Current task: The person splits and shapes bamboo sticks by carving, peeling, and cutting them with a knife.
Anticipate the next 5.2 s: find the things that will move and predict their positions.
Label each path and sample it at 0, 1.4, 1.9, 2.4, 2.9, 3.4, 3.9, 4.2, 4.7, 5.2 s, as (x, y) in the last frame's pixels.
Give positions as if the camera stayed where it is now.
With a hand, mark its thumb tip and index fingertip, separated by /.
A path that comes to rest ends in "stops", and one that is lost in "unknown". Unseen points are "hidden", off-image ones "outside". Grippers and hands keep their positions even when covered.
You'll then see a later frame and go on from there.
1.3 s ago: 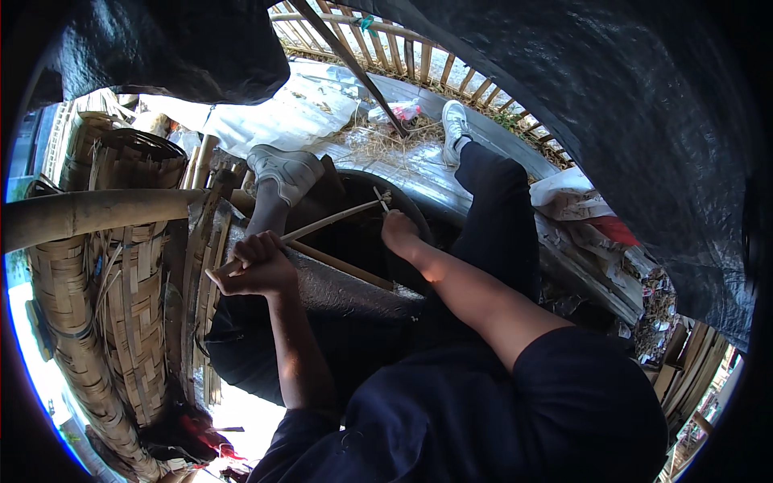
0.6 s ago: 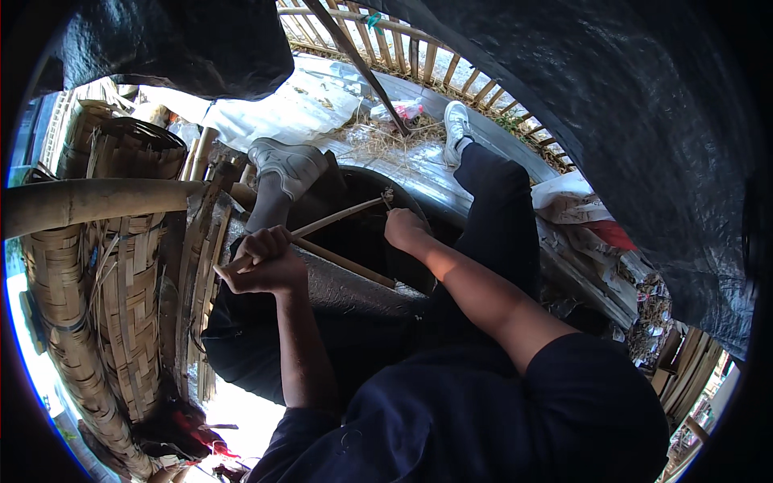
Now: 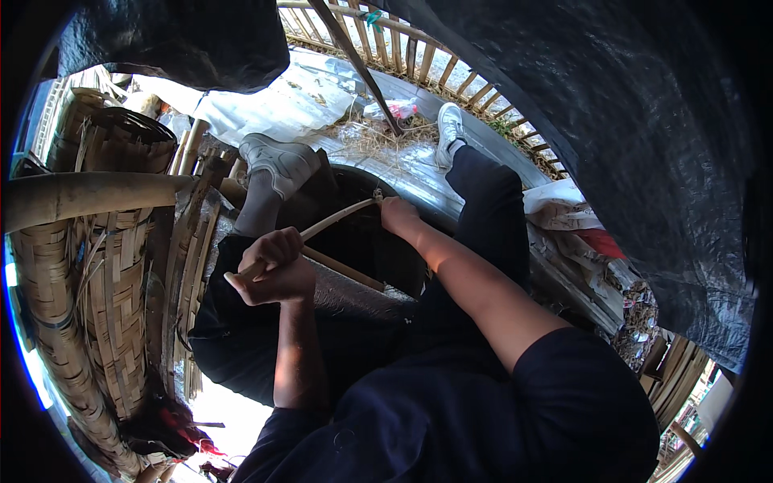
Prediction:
long thin bamboo strip: (316, 228) (332, 227) (316, 219) (301, 211) (294, 220) (292, 214) (251, 163) (225, 189) (230, 185) (226, 183)
knife with green handle: (380, 200) hidden hidden hidden hidden (394, 168) (370, 193) (385, 157) (363, 194) (363, 195)
left hand: (218, 278)/(272, 270) (266, 240)/(313, 231) (283, 268)/(322, 244) (239, 243)/(291, 229) (212, 250)/(260, 236) (168, 269)/(222, 253) (264, 185)/(280, 162) (254, 189)/(256, 175) (250, 190)/(252, 177) (258, 190)/(264, 187)
right hand: (381, 206)/(389, 209) (410, 218)/(411, 211) (395, 201)/(398, 198) (395, 193)/(398, 192) (384, 201)/(385, 200) (389, 184)/(400, 170) (368, 213)/(383, 212) (375, 184)/(392, 178) (366, 220)/(371, 212) (364, 218)/(375, 212)

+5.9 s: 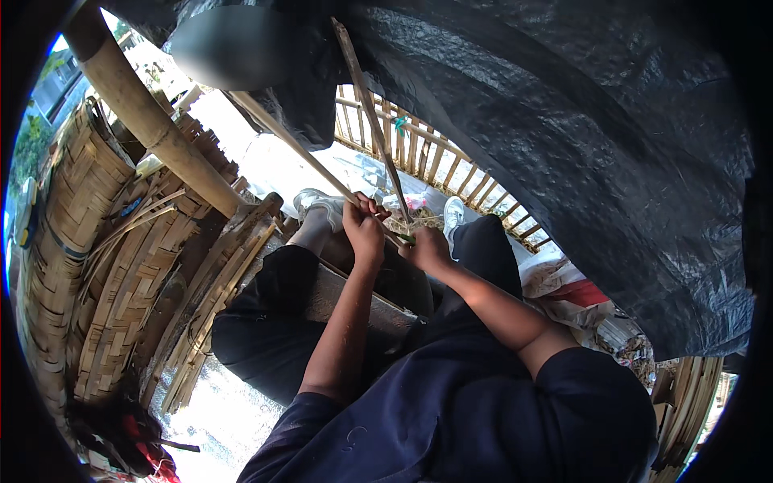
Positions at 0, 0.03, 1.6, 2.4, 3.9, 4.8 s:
long thin bamboo strip: (329, 176) (329, 175) (311, 271) (305, 262) (351, 248) (353, 243)
knife with green handle: (401, 238) (400, 238) (395, 244) (408, 232) (359, 253) (384, 270)
left hand: (371, 207)/(368, 200) (374, 211)/(368, 200) (351, 232)/(356, 255) (329, 226)/(342, 243) (288, 242)/(323, 253) (287, 243)/(322, 253)
right hand: (402, 243)/(414, 246) (402, 245)/(414, 247) (396, 254)/(399, 258) (403, 240)/(399, 246) (370, 260)/(374, 264) (392, 277)/(393, 278)

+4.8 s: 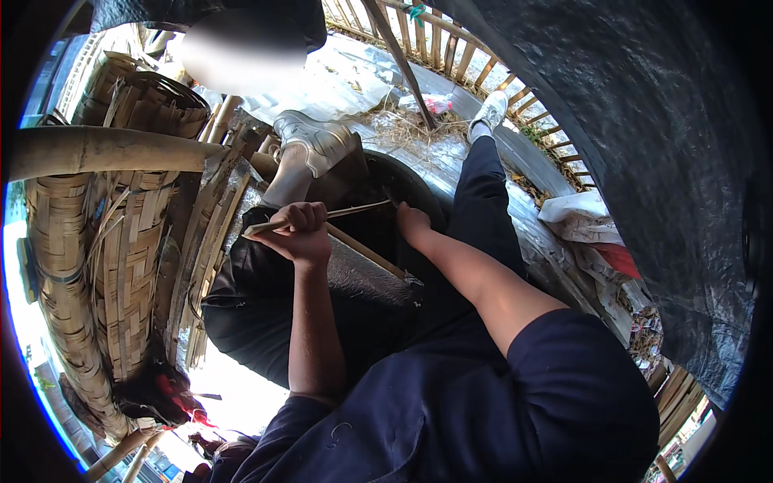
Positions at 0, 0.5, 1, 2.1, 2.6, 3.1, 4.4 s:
long thin bamboo strip: (331, 215) (321, 215) (309, 188) (359, 185) (351, 179) (383, 170) (459, 141)
knife with green handle: (394, 202) (407, 174) (399, 174) (405, 150) (386, 149) (440, 114) (544, 106)
left hand: (242, 238)/(293, 231) (225, 239)/(278, 233) (236, 222)/(257, 182) (342, 193)/(344, 185) (336, 186)/(329, 165) (400, 187)/(389, 159) (468, 149)/(465, 116)
right hand: (403, 212)/(405, 211) (401, 185)/(409, 178) (395, 181)/(405, 176) (387, 163)/(396, 168) (365, 190)/(389, 175) (387, 151)/(433, 147) (493, 132)/(503, 128)

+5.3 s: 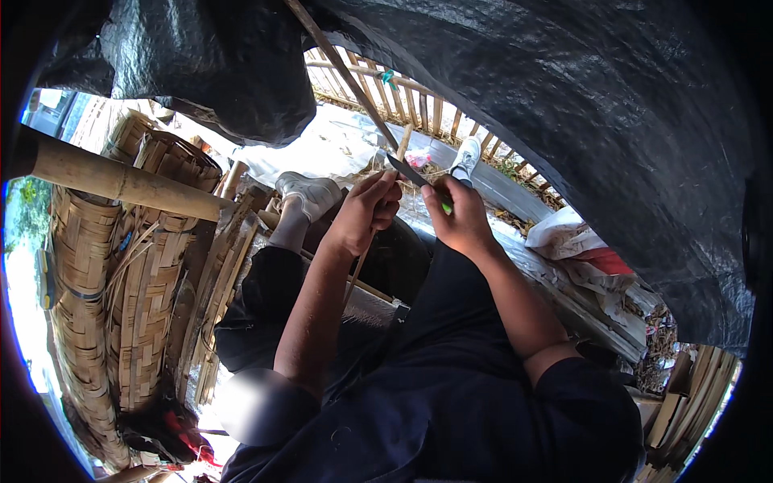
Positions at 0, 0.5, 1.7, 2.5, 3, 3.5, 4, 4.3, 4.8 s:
long thin bamboo strip: (368, 239) (367, 239) (372, 288) (360, 290) (357, 281) (368, 282) (359, 279) (352, 278) (347, 278)
knife with green handle: (422, 182) (418, 170) (387, 195) (381, 188) (376, 195) (386, 186) (363, 221) (349, 195) (340, 221)
left hand: (388, 172)/(400, 180) (395, 167)/(403, 183) (377, 233)/(382, 243) (359, 227)/(377, 241) (358, 233)/(360, 244) (367, 235)/(370, 252) (358, 231)/(363, 248) (349, 227)/(354, 242) (340, 226)/(343, 239)
right hand: (425, 187)/(432, 193) (424, 177)/(435, 184) (399, 194)/(410, 207) (369, 202)/(384, 212) (380, 192)/(396, 205) (402, 187)/(414, 205) (375, 209)/(390, 214) (365, 187)/(382, 200) (356, 196)/(374, 204)

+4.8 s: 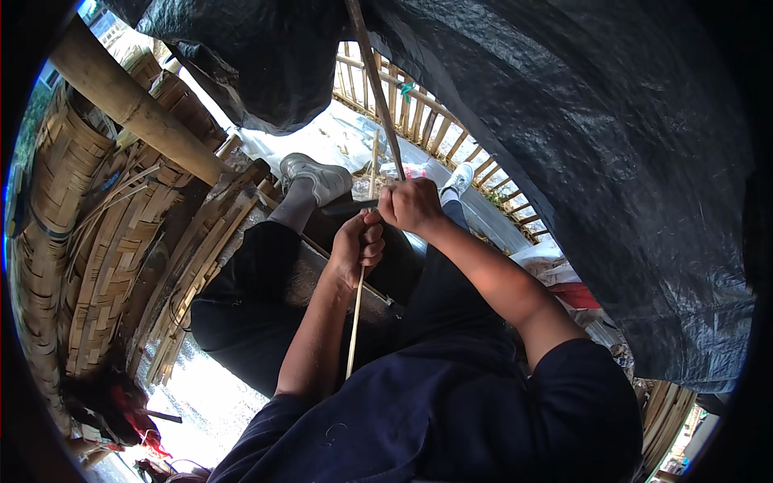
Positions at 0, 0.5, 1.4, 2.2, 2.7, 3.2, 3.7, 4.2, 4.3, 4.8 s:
long thin bamboo strip: (364, 263) (377, 268) (375, 266) (354, 260) (362, 265) (374, 267) (375, 265) (382, 265) (383, 264) (378, 259)
knife with green handle: (362, 206) (407, 164) (393, 187) (380, 205) (390, 207) (399, 183) (398, 186) (395, 185) (393, 185) (400, 177)
left hand: (366, 210)/(369, 223) (382, 222)/(382, 232) (380, 215)/(381, 229) (355, 208)/(356, 219) (367, 209)/(369, 226) (379, 212)/(381, 230) (382, 213)/(384, 232) (387, 215)/(390, 235) stops
right hand: (386, 185)/(399, 198) (422, 169)/(428, 178) (409, 180)/(418, 192) (387, 213)/(409, 212) (389, 216)/(420, 220) (392, 192)/(429, 197) (405, 195)/(428, 211) (409, 189)/(429, 196) (407, 185)/(428, 191) (406, 185)/(417, 180)

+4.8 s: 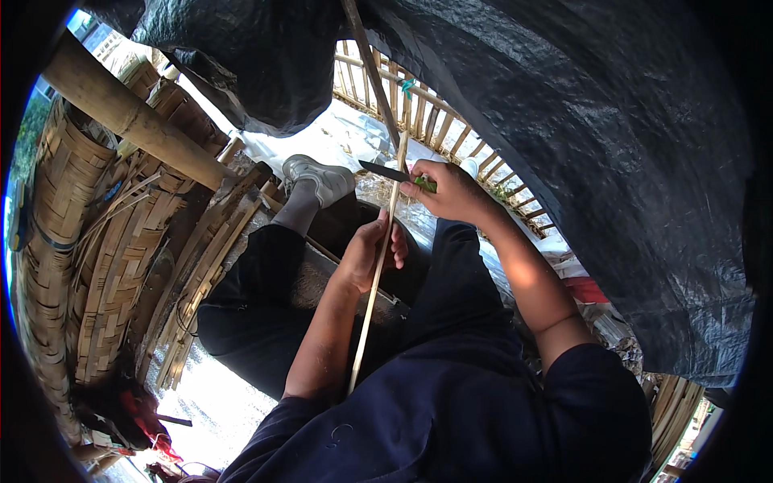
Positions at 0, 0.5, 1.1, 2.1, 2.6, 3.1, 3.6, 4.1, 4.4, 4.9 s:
long thin bamboo strip: (382, 261) (366, 267) (381, 269) (379, 270) (376, 270) (379, 269) (381, 266) (391, 274) (351, 265) (357, 268)
knife with green handle: (401, 178) (394, 198) (399, 189) (405, 163) (403, 165) (414, 157) (418, 154) (470, 99) (427, 160) (393, 166)
left hand: (387, 214)/(396, 233) (370, 202)/(378, 216) (386, 210)/(395, 221) (384, 208)/(396, 224) (387, 211)/(397, 226) (384, 208)/(396, 222) (384, 206)/(397, 219) (395, 222)/(404, 236) (350, 203)/(361, 214) (361, 208)/(369, 218)
right hand: (407, 186)/(418, 180) (406, 197)/(417, 203) (418, 177)/(428, 194) (388, 187)/(409, 189) (395, 185)/(408, 186) (397, 181)/(402, 180) (399, 174)/(404, 177) (447, 115)/(451, 119) (425, 171)/(434, 174) (406, 176)/(408, 187)

